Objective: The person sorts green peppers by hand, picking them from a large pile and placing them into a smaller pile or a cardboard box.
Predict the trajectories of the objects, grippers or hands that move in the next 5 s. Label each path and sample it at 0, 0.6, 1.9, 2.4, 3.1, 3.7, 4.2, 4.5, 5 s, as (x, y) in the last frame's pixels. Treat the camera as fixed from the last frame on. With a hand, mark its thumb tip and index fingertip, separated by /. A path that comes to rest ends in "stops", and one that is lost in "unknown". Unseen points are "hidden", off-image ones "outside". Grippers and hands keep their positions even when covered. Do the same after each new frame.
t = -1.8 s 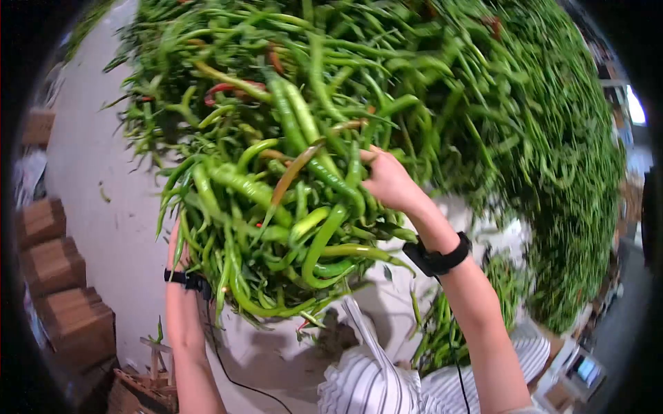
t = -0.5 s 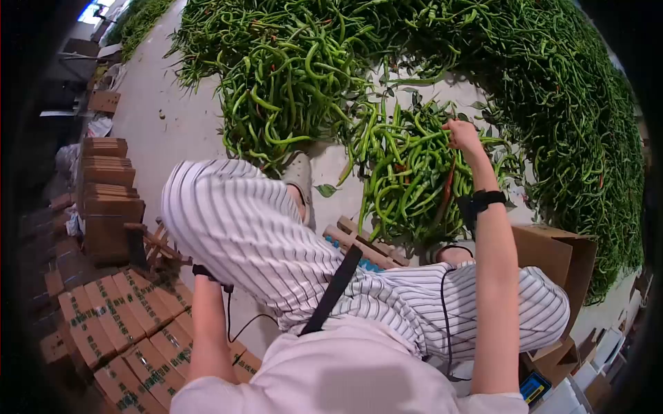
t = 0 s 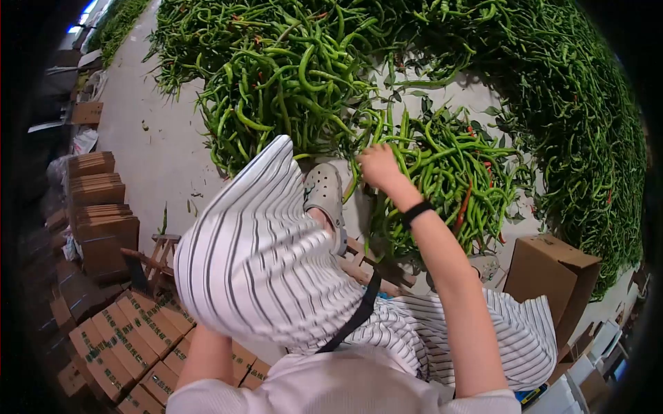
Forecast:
small pile of green peppers: (435, 181) (453, 191) (457, 182) stops
bunch of green peppers: hidden hidden (416, 152) (409, 137) (380, 121) (423, 133) (413, 124) (446, 152) (425, 117)
light green bent pepper: hidden hidden hidden hidden (332, 132) (369, 125) (396, 120) (421, 153) hidden
left hand: (228, 250)/(229, 247) (247, 251)/(248, 246) (342, 145)/(342, 141) (343, 140)/(341, 135) (325, 126)/(336, 124) (358, 125)/(376, 132) (362, 113)/(381, 126) (331, 121)/(334, 120) (314, 71)/(304, 70)
right hand: (363, 169)/(362, 164) (409, 200)/(407, 181) (418, 144)/(408, 145) (401, 147)/(395, 147) (368, 129)/(367, 130) (417, 137)/(422, 134) (404, 131)/(406, 130) (446, 158)/(453, 154) (420, 125)/(417, 126)

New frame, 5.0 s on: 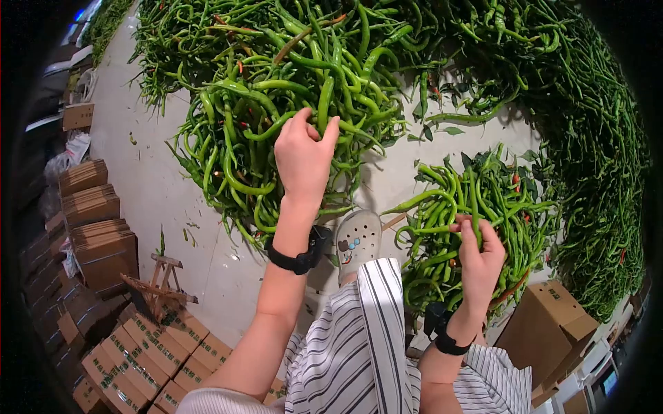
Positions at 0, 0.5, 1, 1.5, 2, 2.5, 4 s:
bunch of green peppers: (473, 212) (451, 197) (415, 197) (463, 198) (511, 257) outside (520, 248)
hooked green pepper: (324, 103) (318, 143) (403, 184) (467, 182) (526, 242) outside hidden
long wavy green pepper: hidden hidden hidden (310, 140) (245, 164) outside (127, 236)
left hand: (327, 120)/(312, 116) (308, 181)/(297, 177) (273, 141)/(269, 134) (286, 158)/(292, 136) (241, 172)/(248, 163) outside (125, 236)/(117, 209)
right hand: (465, 225)/(460, 221) (430, 209)/(412, 213) (406, 219)/(407, 209) (448, 210)/(449, 198) (489, 263)/(485, 254) outside (476, 262)/(480, 239)

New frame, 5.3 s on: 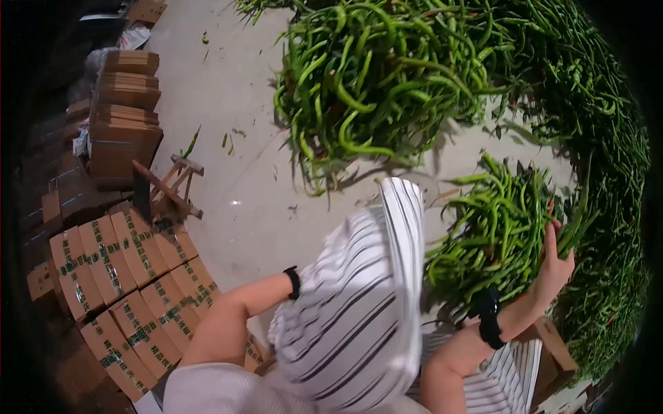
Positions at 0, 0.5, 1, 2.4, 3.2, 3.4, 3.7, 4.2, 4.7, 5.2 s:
bunch of green peppers: (572, 230) hidden hidden (373, 161) (414, 156) (427, 159) (450, 160) (437, 187) (423, 180) (367, 161)
curved green pepper with red tip: hidden hidden hidden (295, 127) (293, 145) (291, 148) (284, 164) (315, 199) (368, 193) (368, 193)
left hand: (338, 281)/(339, 279) (312, 265)/(314, 262) (298, 267)/(301, 262) (309, 136)/(315, 137) (289, 140)/(294, 140) (281, 139)/(288, 139) (271, 154)/(278, 154) (305, 191)/(311, 182) (336, 166)/(342, 157) (344, 151)/(346, 144)

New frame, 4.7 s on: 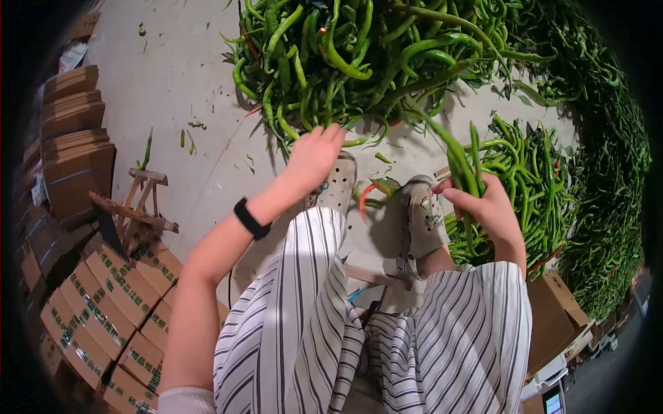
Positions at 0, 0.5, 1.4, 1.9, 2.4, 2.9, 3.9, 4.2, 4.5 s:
bunch of green peppers: (464, 168) (388, 145) (491, 145) (447, 178) (544, 195) (526, 180) (522, 175) (512, 156) (510, 154)
green pepper with brownish tip: hidden hidden hidden hidden (325, 107) (332, 154) (402, 184) (409, 165) (409, 165)
curled green pepper: hidden hidden hidden hidden hidden hidden (316, 140) (320, 127) (403, 121)
left hand: (332, 149)/(338, 137) (352, 134)/(351, 124) (337, 83)/(332, 92) (418, 196)/(431, 189) (324, 141)/(332, 135) (265, 162)/(265, 144) (353, 250)/(355, 239) (339, 132)/(340, 129) (384, 173)/(383, 159)
right hand: (448, 194)/(446, 188) (374, 169)/(385, 141) (475, 156)/(473, 152) (436, 201)/(448, 176) (534, 215)/(541, 207) (504, 201)/(512, 187) (502, 198)/(508, 188) (495, 176)/(500, 164) (481, 173)/(488, 155)

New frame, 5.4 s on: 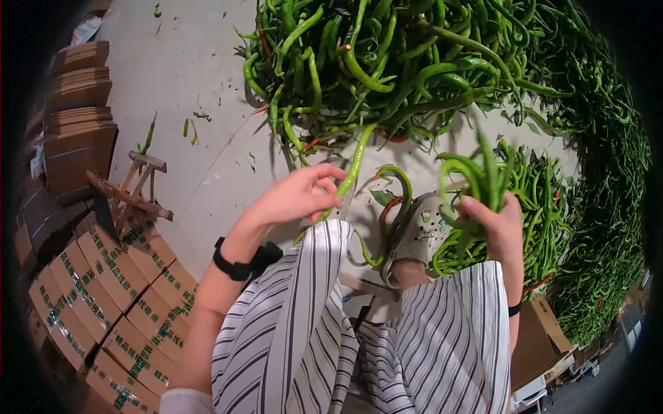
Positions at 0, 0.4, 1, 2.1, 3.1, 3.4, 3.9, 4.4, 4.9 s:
bunch of green peppers: (485, 181) (439, 164) (559, 246) (550, 182) (518, 180) (505, 190) (564, 267) (570, 256) (567, 257)
curled green pepper: (451, 171) (409, 149) hidden (539, 175) (487, 178) (474, 201) (543, 265) (546, 252) (544, 247)
slender light green pepper: (354, 166) (417, 144) hidden hidden hidden hidden hidden hidden hidden
straight green pepper with red tip: hidden hidden hidden (391, 37) (504, 136) (489, 156) hidden hidden hidden
long half-red pepper: (466, 43) (466, 43) (466, 43) (466, 43) (466, 43) (466, 43) (485, 50) (434, 94) (446, 182)
left hand: (337, 203)/(343, 184) (394, 216)/(397, 196) (362, 70)/(359, 75) (381, 86)/(372, 82) (447, 222)/(438, 206) (445, 187)/(446, 175) (446, 42)/(464, 27) (431, 152)/(435, 130) (412, 134)/(421, 118)
right hand: (465, 199)/(468, 192) (410, 191)/(410, 167) (544, 273)/(553, 265) (528, 193)/(533, 176) (487, 193)/(490, 178) (480, 212)/(485, 197) (549, 281)/(556, 271) (553, 269)/(560, 256) (549, 264)/(556, 256)

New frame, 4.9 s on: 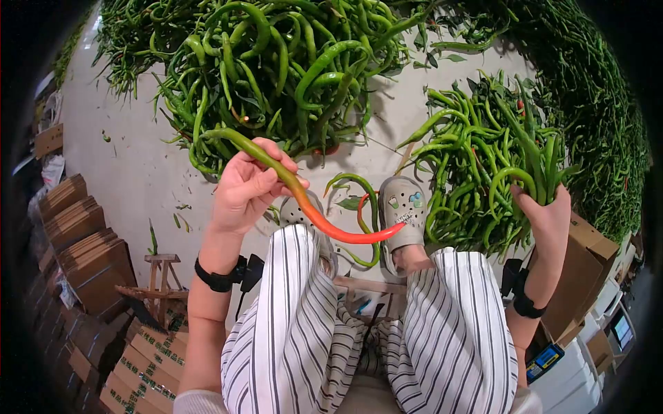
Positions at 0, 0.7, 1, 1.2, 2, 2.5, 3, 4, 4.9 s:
bunch of green peppers: (539, 171) (536, 170) (523, 169) (518, 166) (532, 167) (556, 154) (551, 201) (585, 299) hidden
open cardboard box: (580, 269) (580, 269) (580, 269) (580, 269) (580, 269) (580, 269) (580, 269) (580, 269) (554, 295)
curled green pepper: (508, 174) (506, 179) (490, 175) (484, 175) (504, 174) (537, 164) hidden hidden hidden
long half-red pepper: (300, 197) (346, 211) (346, 211) (346, 211) (346, 211) (346, 211) (346, 211) hidden hidden
handful of curved green peppers: (321, 64) (321, 64) (313, 64) (323, 78) (265, 76) (365, 94) (497, 195) (585, 183) (486, 160)
left hand: (268, 172)/(274, 152) (327, 158)/(324, 155) (294, 94)/(286, 85) (315, 104)/(300, 84) (246, 57)/(268, 57) (369, 106)/(378, 106) (507, 189)/(505, 172) (571, 190)/(542, 192) (487, 157)/(465, 161)
right hand: (519, 189)/(527, 176) (519, 193)/(526, 179) (504, 190)/(511, 171) (498, 189)/(505, 172) (506, 192)/(510, 175) (524, 173)/(521, 145) (516, 230)/(535, 190) (581, 299)/(584, 298) (560, 297)/(564, 289)

